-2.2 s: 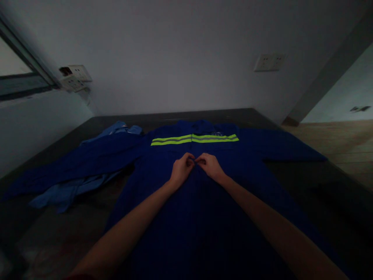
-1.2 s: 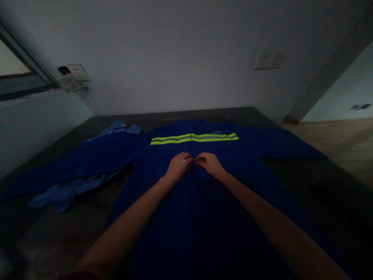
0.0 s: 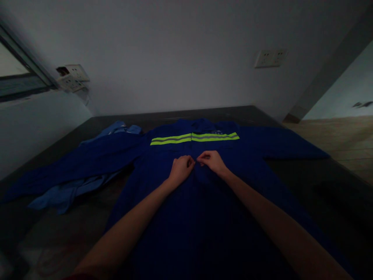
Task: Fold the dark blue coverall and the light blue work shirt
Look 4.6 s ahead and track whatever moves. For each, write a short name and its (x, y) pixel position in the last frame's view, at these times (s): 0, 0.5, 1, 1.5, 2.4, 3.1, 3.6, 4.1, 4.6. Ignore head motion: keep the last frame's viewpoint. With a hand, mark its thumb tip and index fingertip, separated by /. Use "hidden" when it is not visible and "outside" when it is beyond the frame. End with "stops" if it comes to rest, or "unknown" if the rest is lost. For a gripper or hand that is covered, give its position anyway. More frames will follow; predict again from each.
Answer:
left hand: (194, 163)/(193, 165) (196, 163)/(194, 165) (196, 164)/(193, 165) (194, 164)/(193, 165) (194, 161)/(195, 163) (194, 163)/(193, 159) (197, 193)/(200, 191) (200, 197)/(201, 194) (201, 198)/(199, 198)
right hand: (197, 160)/(198, 160) (196, 159)/(196, 159) (195, 160)/(197, 160) (196, 160)/(196, 160) (199, 161)/(196, 160) (206, 171)/(205, 159) (209, 192)/(208, 194) (202, 205)/(210, 195) (211, 199)/(210, 191)

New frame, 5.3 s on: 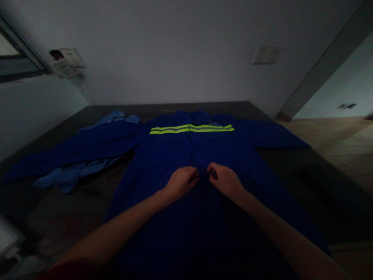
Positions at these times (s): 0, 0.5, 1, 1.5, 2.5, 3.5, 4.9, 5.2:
left hand: (197, 179)/(197, 178) (197, 177)/(196, 177) (198, 177)/(196, 177) (197, 177)/(196, 177) (198, 176)/(195, 179) (198, 177)/(196, 177) (194, 176)/(195, 175) (196, 174)/(195, 170)
right hand: (212, 175)/(208, 173) (206, 172)/(204, 170) (203, 181)/(200, 171) (206, 177)/(203, 170) (204, 175)/(199, 174) (204, 175)/(197, 172) (201, 174)/(198, 175) (200, 176)/(198, 177)

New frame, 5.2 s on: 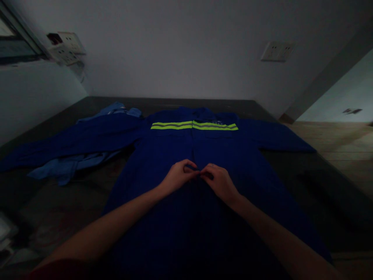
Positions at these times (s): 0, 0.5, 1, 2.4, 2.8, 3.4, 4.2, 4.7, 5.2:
dark blue coverall with reflective stripe: (194, 161) (195, 161) (195, 161) (195, 161) (194, 161) (194, 163) (198, 171) stops
left hand: (197, 173)/(196, 169) (197, 176)/(197, 169) (196, 178)/(199, 170) (196, 179)/(201, 171) (197, 179)/(201, 172) (195, 179)/(201, 172) (193, 221)/(199, 223) (202, 227)/(204, 219) (204, 226)/(205, 226)
right hand: (201, 175)/(199, 177) (202, 175)/(200, 176) (203, 175)/(202, 177) (200, 174)/(201, 175) (200, 173)/(200, 174) (205, 182)/(203, 177) (195, 234)/(202, 223) (221, 230)/(215, 219) (224, 226)/(218, 217)

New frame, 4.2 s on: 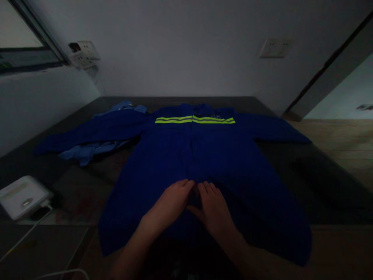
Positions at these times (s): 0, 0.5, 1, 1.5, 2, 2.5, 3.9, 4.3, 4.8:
left hand: (188, 192)/(193, 195) (196, 199)/(198, 194) (198, 198)/(198, 198) (196, 195)/(197, 197) (195, 194)/(197, 195) (197, 197)/(198, 198) (193, 197)/(198, 197) (196, 203)/(198, 198) (198, 200)/(198, 198)
right hand: (190, 204)/(196, 196) (212, 201)/(207, 193) (214, 197)/(209, 191) (210, 195)/(202, 191) (209, 197)/(204, 195) (209, 193)/(204, 191) (195, 213)/(201, 201) (201, 209)/(200, 196) (213, 195)/(211, 193)

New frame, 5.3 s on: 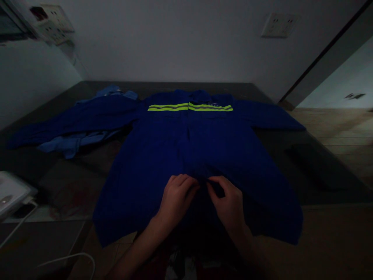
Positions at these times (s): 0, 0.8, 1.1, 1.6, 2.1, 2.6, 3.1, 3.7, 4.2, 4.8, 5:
left hand: (196, 185)/(197, 187) (190, 185)/(196, 184) (190, 186)/(195, 184) (194, 184)/(195, 178) (191, 186)/(196, 177) (194, 188)/(196, 177) (192, 187)/(197, 176) (151, 130)/(155, 123) (164, 132)/(163, 123) (164, 129)/(163, 121) (165, 125)/(163, 118)
right hand: (209, 183)/(204, 182) (206, 181)/(201, 183) (203, 183)/(198, 185) (200, 184)/(198, 188) (200, 183)/(199, 185) (199, 181)/(198, 184) (199, 181)/(196, 183) (227, 138)/(228, 127) (211, 126)/(218, 119) (208, 128)/(213, 121) (206, 124)/(212, 118)

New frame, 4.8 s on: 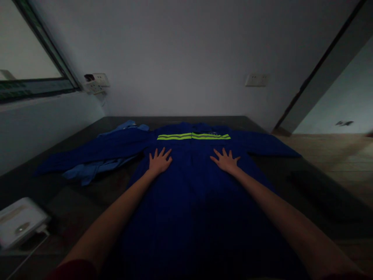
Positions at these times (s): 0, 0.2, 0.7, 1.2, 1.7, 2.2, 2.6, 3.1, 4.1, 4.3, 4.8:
dark blue coverall with reflective stripe: (193, 167) (192, 164) (192, 159) (193, 162) stops
left hand: (171, 157)/(170, 149) (172, 153)/(171, 147) (170, 149)/(170, 144) (197, 186)/(198, 186) (190, 213)/(193, 212) (199, 231)/(201, 223) (200, 231)/(203, 220) (204, 232)/(206, 228) (202, 220)/(202, 224) stops
right hand: (211, 156)/(215, 149) (209, 152)/(213, 146) (209, 148)/(212, 142) (204, 216)/(200, 212) (198, 240)/(199, 231) (210, 231)/(204, 216) (216, 220)/(216, 219) (218, 217)/(217, 213) (212, 218)/(209, 216) (212, 218)/(208, 215) (214, 220)/(210, 221)

